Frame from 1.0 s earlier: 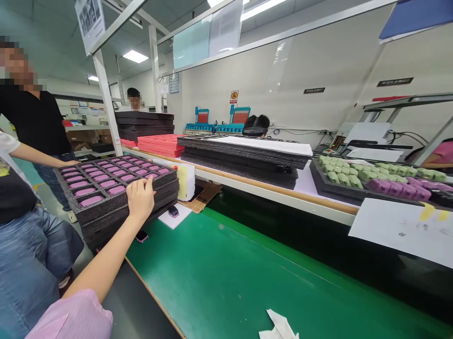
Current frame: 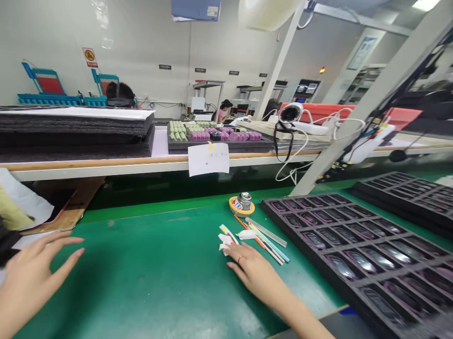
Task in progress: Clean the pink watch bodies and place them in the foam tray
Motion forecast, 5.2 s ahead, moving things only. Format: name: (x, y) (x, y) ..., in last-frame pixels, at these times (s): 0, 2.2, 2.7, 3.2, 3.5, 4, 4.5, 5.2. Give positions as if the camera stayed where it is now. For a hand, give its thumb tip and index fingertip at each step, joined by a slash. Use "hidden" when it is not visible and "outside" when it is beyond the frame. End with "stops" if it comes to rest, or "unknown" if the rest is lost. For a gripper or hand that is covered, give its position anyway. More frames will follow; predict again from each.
black foam tray of pink watches: (357, 252) hidden (144, 291) (146, 276) (153, 260) stops
white cleaning cloth: (226, 244) hidden (248, 241) stops
left hand: (81, 253)/(78, 245) outside/(157, 306) (41, 295)/(63, 277) (69, 259)/(75, 247) (107, 241)/(101, 228) (144, 235)/(140, 218) (149, 234)/(143, 217) (145, 232)/(139, 217)

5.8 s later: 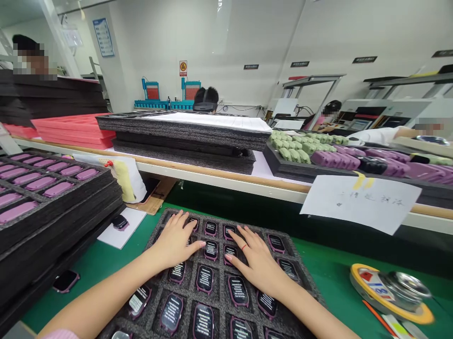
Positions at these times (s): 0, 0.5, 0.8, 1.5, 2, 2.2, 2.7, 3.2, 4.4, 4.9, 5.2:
left hand: (204, 242)/(197, 221) (178, 237)/(172, 220) (179, 236)/(173, 219) (165, 263)/(165, 240) (164, 268)/(161, 240) (166, 267)/(163, 239) (159, 273)/(158, 243) (161, 267)/(159, 237) (175, 318)/(174, 268) (180, 325)/(180, 274) (178, 318)/(177, 269)
right hand: (226, 253)/(227, 230) (190, 242)/(190, 224) (192, 243)/(197, 223) (187, 270)/(186, 246) (185, 293)/(183, 258) (180, 305)/(176, 267) (186, 302)/(179, 266) (186, 302)/(178, 264) (237, 298)/(226, 264) (213, 320)/(200, 282) (229, 310)/(217, 269)

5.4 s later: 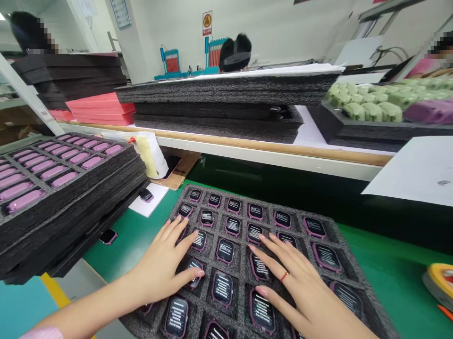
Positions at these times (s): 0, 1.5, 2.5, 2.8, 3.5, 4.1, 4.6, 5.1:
left hand: (202, 273)/(199, 234) (241, 258)/(233, 220) (300, 291)/(291, 242) (301, 319)/(294, 263) (290, 331)/(287, 272) (264, 327)/(268, 272) outside/(272, 318) outside/(268, 317)
right hand: (261, 282)/(250, 244) (320, 277)/(313, 244) (385, 307)/(366, 269) outside/(362, 307) outside/(368, 313) outside outside outside

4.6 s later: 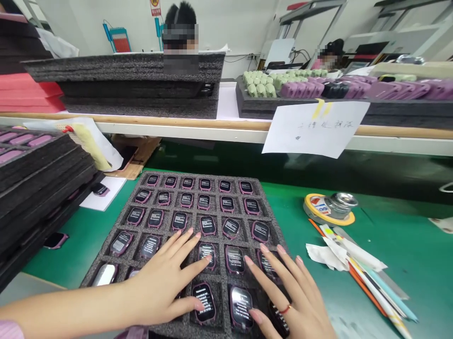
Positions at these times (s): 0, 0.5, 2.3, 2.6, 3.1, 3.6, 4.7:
orange stick tool: (333, 249) (333, 249) (378, 230) (297, 210) (269, 173) hidden (247, 174)
left hand: (200, 307)/(212, 259) (194, 301)/(208, 259) (231, 272)/(229, 272) (243, 198)/(249, 192) (248, 189)/(247, 183) (248, 187)/(246, 179) (228, 191)/(225, 182)
right hand: (255, 297)/(246, 260) (285, 307)/(277, 271) (368, 233)/(360, 235) (288, 197)/(285, 187) (251, 168)/(249, 168) unknown

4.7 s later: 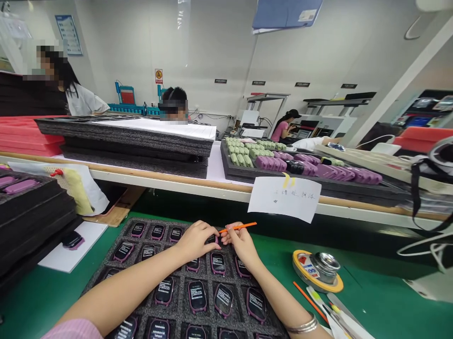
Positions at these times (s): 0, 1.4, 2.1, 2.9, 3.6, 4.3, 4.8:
orange stick tool: (238, 227) (221, 226) (216, 229) (219, 246) (249, 236) (246, 252) (244, 253)
left hand: (221, 247)/(217, 236) (198, 247)/(199, 239) (197, 247)/(198, 230) (195, 272)/(196, 255) (214, 274)/(213, 254) (221, 275)/(222, 257) (220, 275)/(219, 253)
right hand: (223, 224)/(221, 222) (207, 223)/(205, 221) (202, 228)/(200, 226) (205, 243)/(201, 246) (229, 232)/(224, 232) (231, 248)/(228, 253) (227, 251)/(225, 255)

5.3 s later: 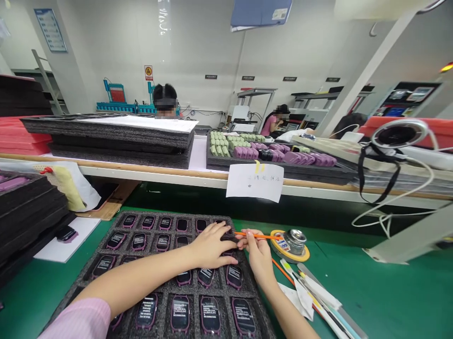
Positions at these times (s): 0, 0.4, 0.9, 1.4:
left hand: (234, 261)/(234, 246) (230, 261)/(230, 245) (227, 256)/(227, 234) (242, 286)/(240, 273)
right hand: (243, 227)/(238, 226) (239, 231)/(235, 232) (234, 232)/(231, 235) (232, 233)/(230, 233)

